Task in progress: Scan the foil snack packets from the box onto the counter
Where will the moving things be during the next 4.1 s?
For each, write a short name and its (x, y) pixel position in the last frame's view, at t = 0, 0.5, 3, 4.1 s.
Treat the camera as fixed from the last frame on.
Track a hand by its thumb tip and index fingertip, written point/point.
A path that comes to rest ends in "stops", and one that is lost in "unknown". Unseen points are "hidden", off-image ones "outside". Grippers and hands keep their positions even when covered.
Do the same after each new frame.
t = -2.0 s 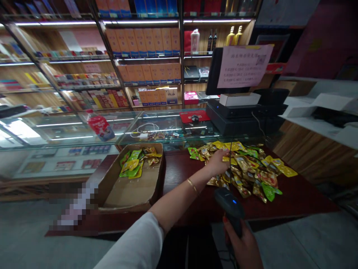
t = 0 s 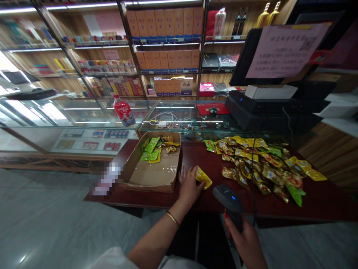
green snack packet: (152, 144) (152, 144) hidden (194, 177)
left hand: (203, 183)/(198, 167) (197, 185)/(196, 165) (165, 145)/(164, 140) (202, 186)/(195, 176)
right hand: (226, 214)/(227, 221) (222, 210)/(222, 211) (229, 211)/(228, 217) (226, 216)/(225, 222)

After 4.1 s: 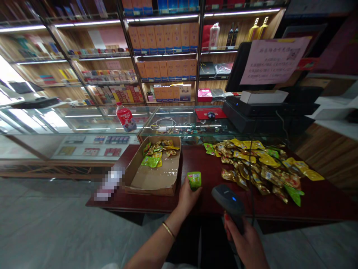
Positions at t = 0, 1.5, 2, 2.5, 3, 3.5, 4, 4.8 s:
handheld barcode scanner: (228, 201) (228, 183) (227, 183) (224, 183) (222, 184) (222, 196) (219, 194) (227, 180)
green snack packet: (195, 179) (250, 146) (264, 156) stops
yellow snack packet: hidden hidden hidden hidden (181, 160) (197, 183) (196, 185) (250, 142)
left hand: (202, 188)/(195, 179) (252, 152)/(252, 150) (224, 143)/(226, 140) unknown
right hand: (227, 216)/(226, 223) (226, 187)/(221, 191) (224, 190)/(221, 193) (222, 191)/(221, 197) (220, 194)/(220, 196) (221, 208)/(220, 213) (218, 206)/(217, 214) (225, 183)/(221, 188)

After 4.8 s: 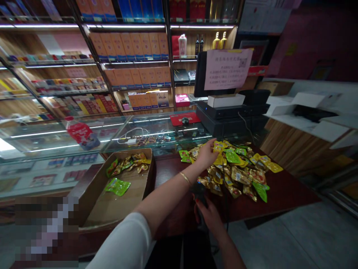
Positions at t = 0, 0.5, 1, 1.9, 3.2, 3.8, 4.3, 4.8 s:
handheld barcode scanner: (199, 193) (200, 191) (198, 193) (203, 211) (196, 224) (197, 193) (201, 194) (199, 191)
green snack packet: (117, 186) (117, 186) (120, 192) (171, 200) (170, 199) (169, 185) (228, 149) hidden
left hand: (217, 153)/(216, 139) (198, 143)/(201, 137) (115, 193)/(125, 186) (180, 211)/(174, 186) (180, 212)/(170, 185) (176, 193)/(171, 175) (226, 157)/(227, 144) (168, 151)/(173, 148)
right hand: (196, 198)/(195, 202) (198, 200)/(196, 202) (195, 203)/(195, 202) (199, 227)/(201, 235) (194, 249)/(198, 258) (194, 205)/(196, 209) (195, 199)/(195, 203) (197, 204)/(198, 210)

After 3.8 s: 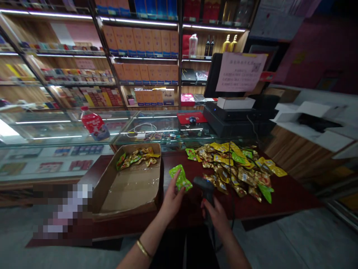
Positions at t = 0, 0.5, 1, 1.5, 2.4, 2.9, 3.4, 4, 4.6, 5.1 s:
handheld barcode scanner: (205, 188) (209, 189) (207, 187) (205, 187) (208, 189) (207, 191) (200, 196) (212, 215) (207, 215) (204, 189)
green snack packet: (181, 178) (237, 148) hidden hidden hidden hidden hidden hidden hidden hidden
gold foil snack packet: hidden hidden hidden hidden (145, 170) (162, 173) (175, 187) (175, 185) (176, 186) (178, 183)
left hand: (185, 186)/(180, 169) (233, 157)/(235, 145) (178, 146)/(183, 144) (139, 165)/(136, 157) (146, 180)/(144, 169) (163, 182)/(164, 173) (178, 191)/(176, 184) (177, 194)/(179, 186) (177, 198)/(177, 187) (179, 192)/(179, 186)
right hand: (203, 198)/(204, 203) (204, 193)/(202, 197) (205, 198)/(205, 205) (203, 198)/(203, 203) (205, 202)/(206, 200) (204, 203)/(205, 202) (198, 213)/(201, 211) (211, 238)/(213, 243) (206, 235)/(204, 231) (203, 205)/(202, 204)

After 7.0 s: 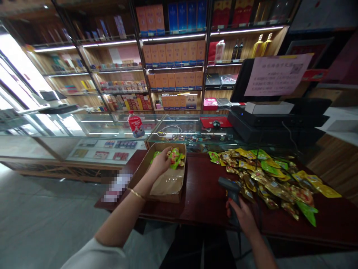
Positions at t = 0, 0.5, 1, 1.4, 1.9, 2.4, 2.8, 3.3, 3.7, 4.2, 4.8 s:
handheld barcode scanner: (230, 188) (237, 201) (231, 216) (229, 217) (230, 186) (233, 187) (234, 185) (231, 186) (232, 185) (234, 188) (232, 214)
green snack packet: (175, 158) (206, 191) (201, 185) (200, 185) (211, 167) (248, 142) (251, 151) stops
gold foil snack packet: hidden hidden hidden hidden hidden hidden hidden hidden (170, 153) (204, 185) (200, 187)
left hand: (172, 160)/(171, 151) (199, 192)/(206, 191) (198, 189)/(199, 181) (197, 189)/(200, 181) (208, 175)/(209, 166) (253, 151)/(252, 142) (224, 144)/(227, 139) (167, 161)/(167, 158) (171, 160)/(166, 154) (208, 179)/(201, 182) (196, 181)/(197, 175)
right hand: (228, 198)/(228, 202) (233, 214)/(233, 221) (230, 233)/(230, 243) (229, 234)/(231, 246) (227, 194)/(228, 201) (230, 191)/(228, 196) (232, 193)/(229, 198) (229, 194)/(228, 198) (230, 195)/(229, 201) (231, 198)/(231, 202) (229, 232)/(230, 242)

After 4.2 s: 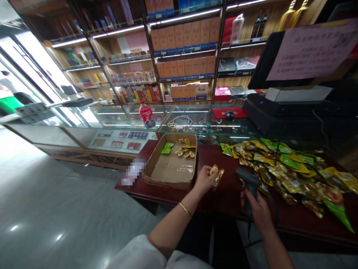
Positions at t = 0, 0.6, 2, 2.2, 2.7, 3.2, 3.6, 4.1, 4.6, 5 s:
handheld barcode scanner: (248, 180) (245, 205) (246, 178) (248, 180) (248, 179) (247, 179) (247, 180) (249, 180) (252, 196) (251, 209)
gold foil snack packet: (216, 176) (211, 177) (227, 161) (269, 141) hidden hidden hidden hidden hidden hidden
green snack packet: (167, 148) (167, 148) (167, 148) (167, 148) (167, 148) (167, 148) (171, 145) (205, 148) (218, 182) (215, 178)
left hand: (220, 170)/(213, 172) (208, 171)/(209, 165) (223, 160)/(223, 153) (267, 150)/(275, 141) (263, 141)/(267, 132) unknown
right hand: (246, 189)/(244, 194) (242, 222)/(241, 230) (245, 186)/(242, 192) (248, 186)/(242, 189) (249, 188)/(244, 191) (245, 189)/(243, 193) (245, 189)/(244, 193) (246, 190)/(244, 194) (248, 209)/(247, 216) (251, 225)/(249, 232)

